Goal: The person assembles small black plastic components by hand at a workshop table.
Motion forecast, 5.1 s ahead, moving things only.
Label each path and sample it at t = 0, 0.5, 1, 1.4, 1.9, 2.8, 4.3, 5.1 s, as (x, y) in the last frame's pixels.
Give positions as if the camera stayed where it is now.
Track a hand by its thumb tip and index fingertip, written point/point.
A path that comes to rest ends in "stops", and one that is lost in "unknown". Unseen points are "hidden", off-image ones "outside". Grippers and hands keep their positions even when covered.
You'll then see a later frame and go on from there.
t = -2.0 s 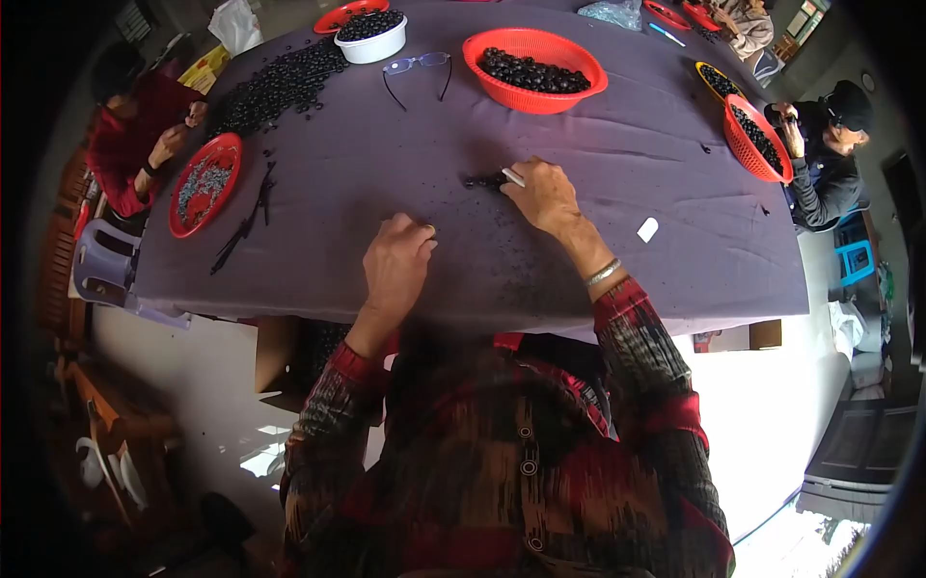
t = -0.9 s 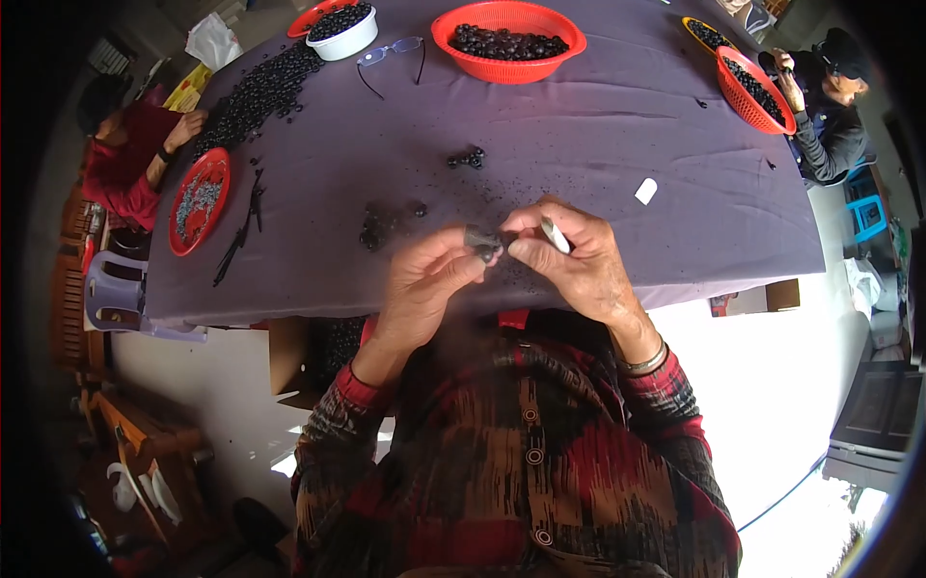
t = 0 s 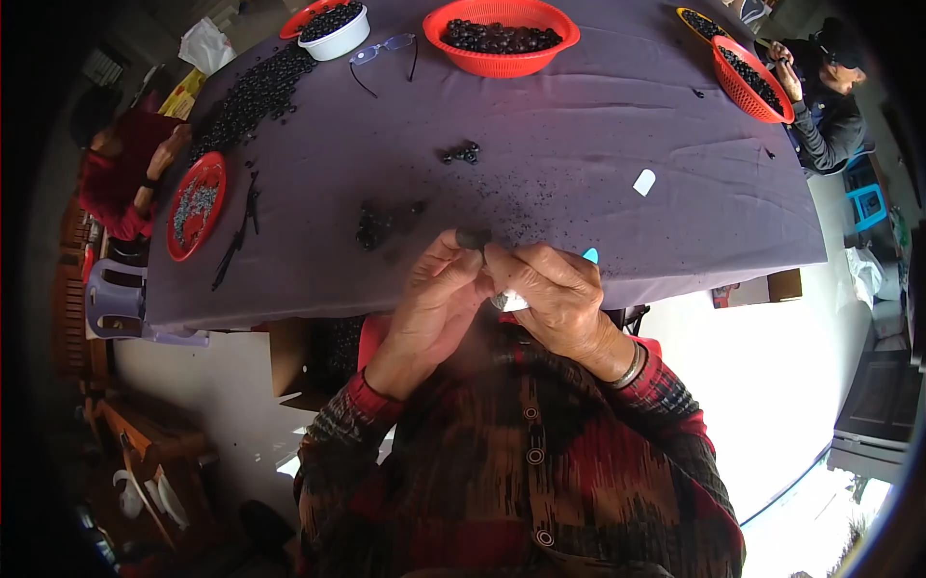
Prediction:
small knife with white and blue handle: (521, 298) (528, 263) (509, 274) (508, 276) (509, 275) (550, 272) (506, 178) (524, 258)
small black plastic component: (484, 256) (479, 254) (488, 266) (487, 268) (489, 267) (508, 279) hidden hidden
small black plastic component: hidden hidden hidden hidden hidden hidden (466, 192) (473, 255)
left hand: (474, 254)/(478, 243) (462, 253)/(470, 243) (468, 260)/(477, 252) (465, 263)/(476, 257) (467, 265)/(479, 255) (497, 274)/(508, 239) (438, 228)/(443, 223) (460, 258)/(463, 246)
right hand: (505, 277)/(493, 251) (519, 269)/(519, 256) (508, 284)/(502, 261) (508, 287)/(502, 268) (507, 286)/(500, 267) (514, 295)/(505, 268) (473, 199)/(470, 188) (524, 264)/(517, 262)

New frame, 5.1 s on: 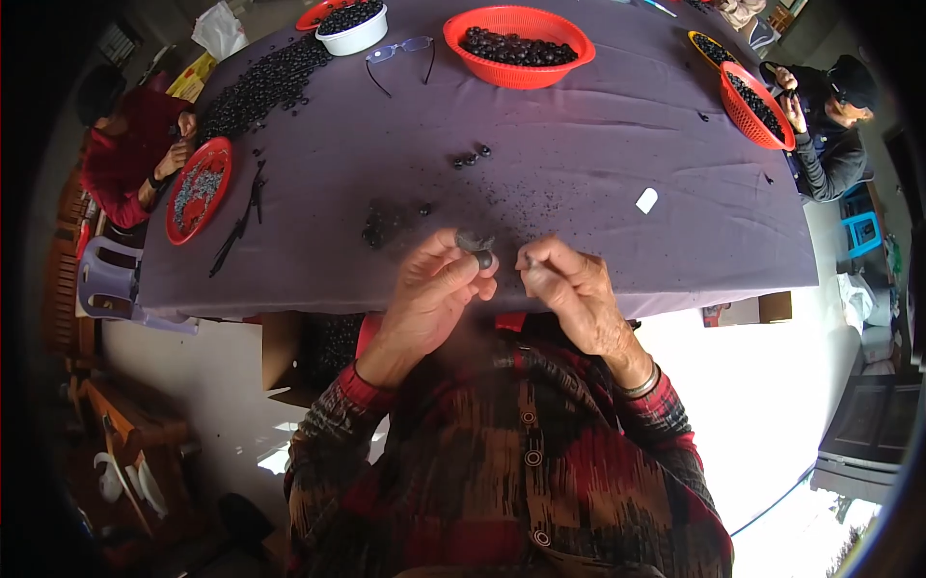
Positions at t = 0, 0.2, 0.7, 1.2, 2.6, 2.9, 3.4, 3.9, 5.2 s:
small knife with white and blue handle: (532, 264) (524, 280) (537, 298) (552, 276) (523, 287) (524, 287) (542, 280) (560, 273) (525, 278)
small black plastic component: (483, 259) (489, 265) (504, 274) hidden (496, 277) (497, 277) (510, 283) (513, 280) (509, 276)
left hand: (471, 261)/(475, 249) (474, 264)/(480, 249) (491, 271)/(503, 253) (497, 275)/(507, 254) (479, 272)/(486, 262) (480, 273)/(487, 262) (500, 281)/(506, 274) (503, 277)/(512, 241) (492, 272)/(501, 261)
right hand: (533, 271)/(525, 269) (515, 289)/(514, 266) (508, 291)/(508, 260) (512, 281)/(505, 277) (513, 295)/(516, 278) (513, 293)/(511, 279) (526, 269)/(522, 264) (528, 285)/(521, 275) (513, 285)/(522, 271)

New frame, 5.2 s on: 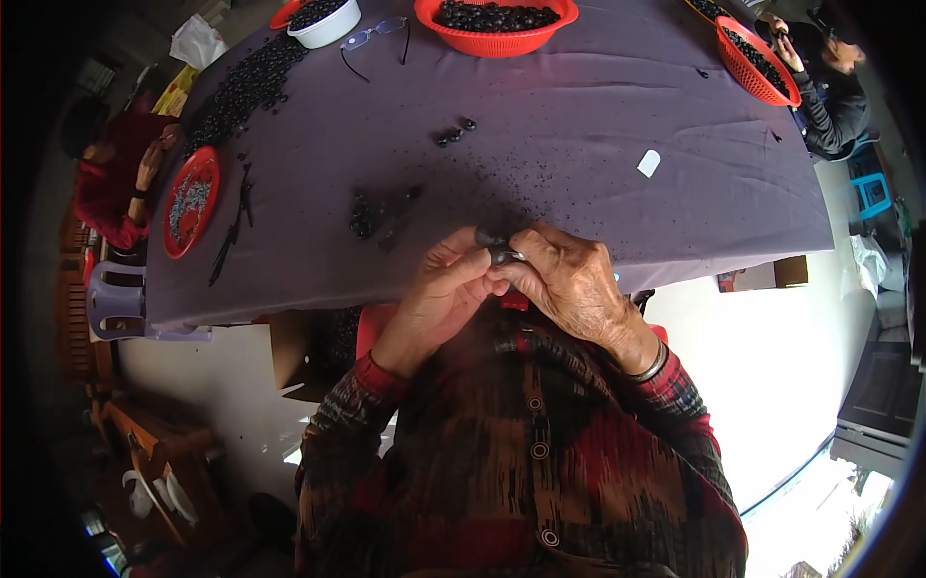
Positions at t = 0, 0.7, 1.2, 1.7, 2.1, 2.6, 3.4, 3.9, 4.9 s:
small knife with white and blue handle: (519, 257) (559, 263) (562, 257) (560, 261) (536, 212) (502, 140) (541, 237) (543, 226) (550, 255)
small black plastic component: (501, 256) (500, 251) (502, 247) (500, 251) (410, 218) hidden hidden hidden hidden
small black plastic component: (441, 140) (441, 140) (441, 140) (441, 140) (441, 140) (458, 162) (489, 206) (507, 223) (492, 229)
left hand: (482, 253)/(491, 241) (486, 255)/(494, 246) (487, 247)/(490, 250) (484, 250)/(487, 252) (418, 226)/(414, 212) (397, 210)/(386, 200) (502, 221)/(495, 212) (492, 221)/(493, 218) (470, 226)/(486, 222)
right hand: (507, 265)/(515, 250) (508, 262)/(525, 258) (506, 259)/(524, 249) (503, 262)/(525, 257) (523, 218)/(536, 207) (448, 143)/(449, 132) (503, 201)/(509, 208) (509, 232)/(506, 212) (526, 257)/(533, 246)

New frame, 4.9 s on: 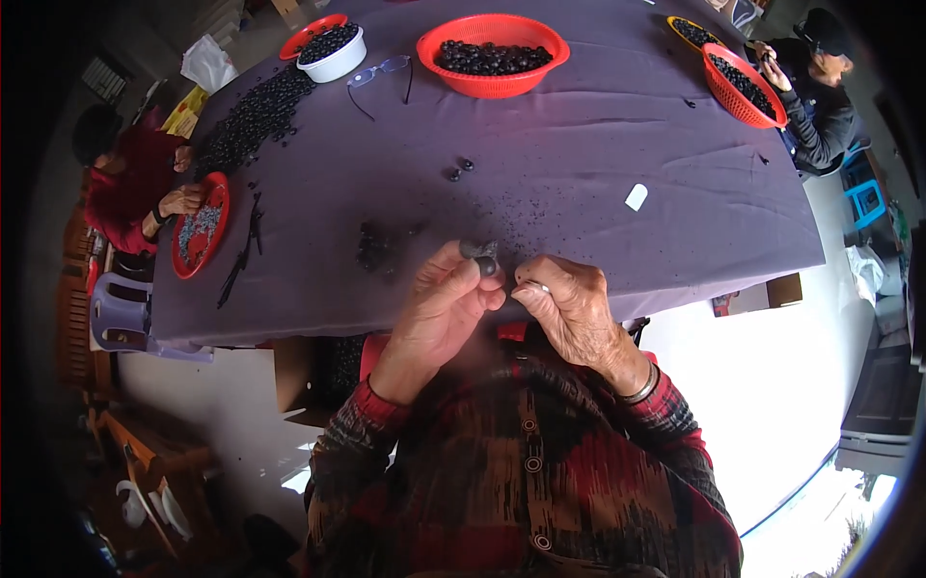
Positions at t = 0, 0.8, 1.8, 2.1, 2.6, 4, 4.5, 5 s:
small knife with white and blue handle: (540, 289) (523, 286) (547, 244) (543, 267) (519, 297) (509, 229) (543, 280) (549, 304)
small black plastic component: (486, 266) (497, 273) (508, 269) (509, 269) hidden hidden hidden hidden
small black plastic component: (454, 175) (454, 175) (454, 175) (454, 175) (454, 175) (463, 238) (489, 280) (489, 280)
left hand: (467, 263)/(482, 260) (477, 268)/(484, 260) (492, 268)/(496, 263) (490, 265)/(494, 262) (486, 263)/(482, 267) (432, 245)/(434, 231) (472, 276)/(490, 272) (470, 277)/(483, 271)
right hand: (518, 291)/(524, 281) (514, 293)/(519, 281) (549, 249)/(542, 247) (527, 272)/(525, 257) (508, 280)/(504, 256) (471, 238)/(464, 228) (497, 287)/(490, 270) (506, 287)/(505, 272)

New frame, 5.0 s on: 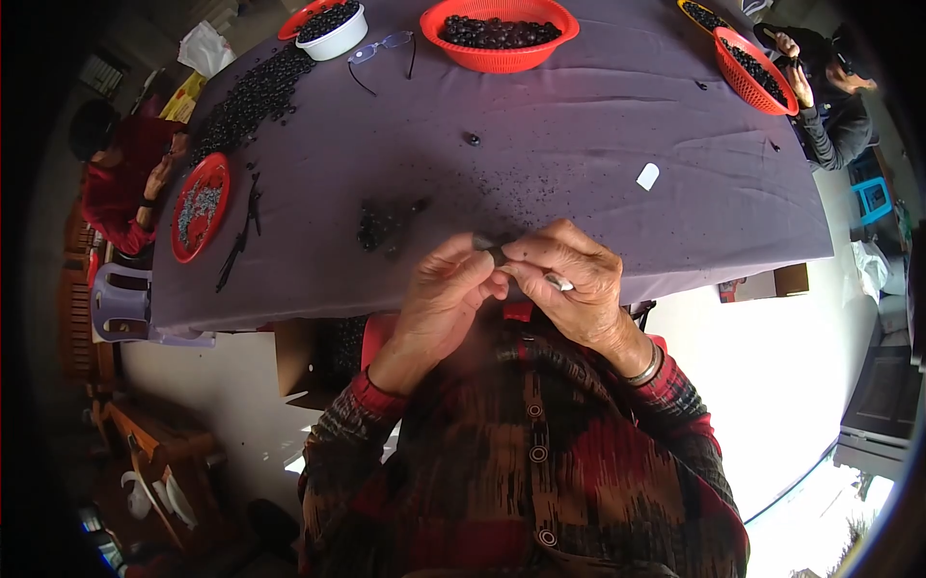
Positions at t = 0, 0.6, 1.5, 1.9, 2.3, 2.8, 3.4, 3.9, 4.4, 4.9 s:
small knife with white and blue handle: (560, 282) (522, 270) (521, 272) (516, 277) (515, 263) (543, 250) (524, 264) (535, 260) (547, 255) (557, 251)
left hand: (478, 253)/(491, 246) (474, 253)/(484, 248) (478, 252)/(491, 243) (478, 255)/(489, 249) (483, 255)/(492, 250) (484, 250)/(496, 239) (493, 253)/(506, 238) (495, 256)/(510, 251) (494, 260)/(504, 256) (489, 251)/(499, 249)
right hand: (515, 263)/(515, 248) (520, 277)/(521, 264) (518, 280)/(516, 264) (514, 286)/(512, 270) (511, 276)/(512, 265) (543, 249)/(532, 254) (519, 270)/(521, 255) (515, 273)/(525, 267) (511, 277)/(531, 274) (534, 257)/(546, 256)

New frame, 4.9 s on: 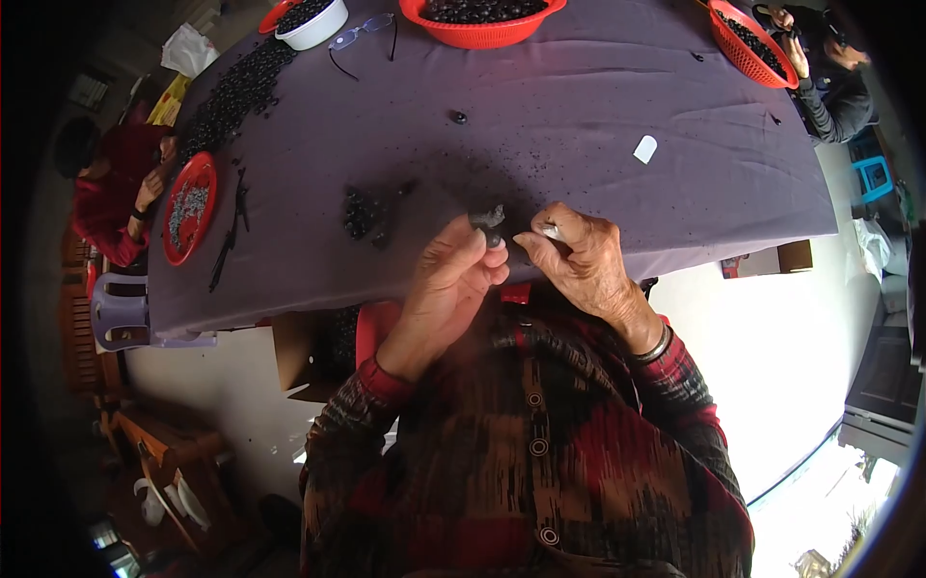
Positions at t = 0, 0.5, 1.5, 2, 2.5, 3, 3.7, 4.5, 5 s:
small knife with white and blue handle: (551, 230) (559, 257) (458, 113) (498, 224) (545, 236) (547, 243) (533, 247) (559, 244) (525, 241)
small black plastic component: (492, 238) (508, 260) hidden hidden hidden hidden hidden hidden hidden
small black plastic component: (457, 117) (457, 117) (469, 173) (476, 207) (501, 238) (504, 246) (496, 233) (486, 219) (499, 227)
left hand: (478, 233)/(488, 230) (500, 254)/(516, 222) (372, 193)/(357, 184) (469, 214)/(479, 204) (486, 225)/(495, 211) (488, 243)/(498, 217) (479, 223)/(482, 205) (467, 220)/(476, 216) (475, 227)/(488, 220)
right hand: (527, 237)/(539, 235) (516, 251)/(508, 257) (453, 123)/(461, 107) (477, 231)/(463, 195) (500, 257)/(496, 225) (497, 265)/(496, 245) (500, 240)/(493, 213) (527, 240)/(538, 217) (526, 258)/(530, 244)

